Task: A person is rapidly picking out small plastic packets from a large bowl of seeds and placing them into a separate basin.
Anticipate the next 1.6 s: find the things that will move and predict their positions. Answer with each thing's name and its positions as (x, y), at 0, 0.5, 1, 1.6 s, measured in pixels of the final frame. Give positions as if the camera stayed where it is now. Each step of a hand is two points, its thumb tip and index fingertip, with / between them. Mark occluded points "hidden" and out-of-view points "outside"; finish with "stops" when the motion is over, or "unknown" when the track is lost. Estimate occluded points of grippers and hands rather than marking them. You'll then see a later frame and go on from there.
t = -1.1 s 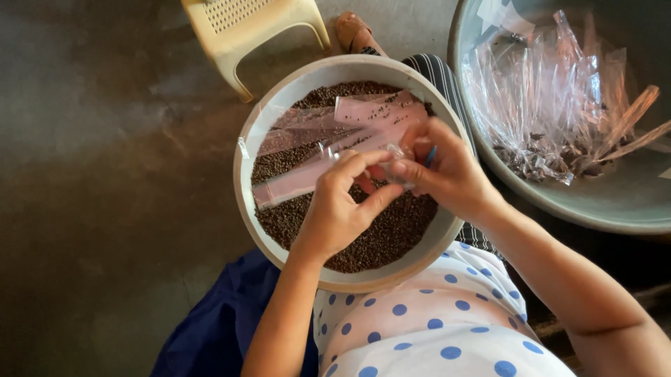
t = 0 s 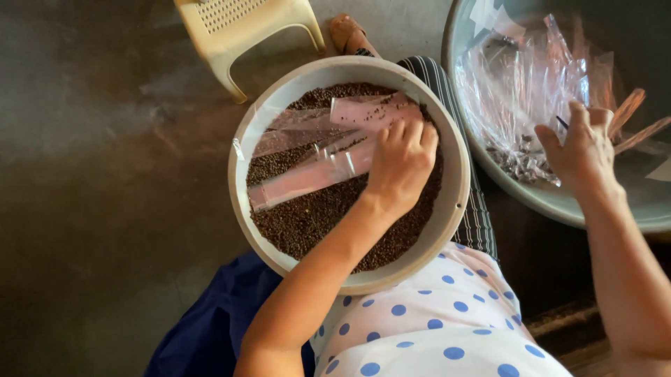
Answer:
small blue plastic spoon: (562, 123) (540, 120) (507, 116) (407, 142)
empty clear plastic packet: (386, 130) (384, 141) (418, 184) (350, 206)
left hand: (422, 145)/(426, 136) (377, 150)/(378, 136) (424, 191)/(411, 144) (352, 151)/(349, 138)
right hand: (547, 128)/(565, 111) (357, 175)/(351, 180) (514, 103)/(502, 86) (406, 140)/(399, 126)

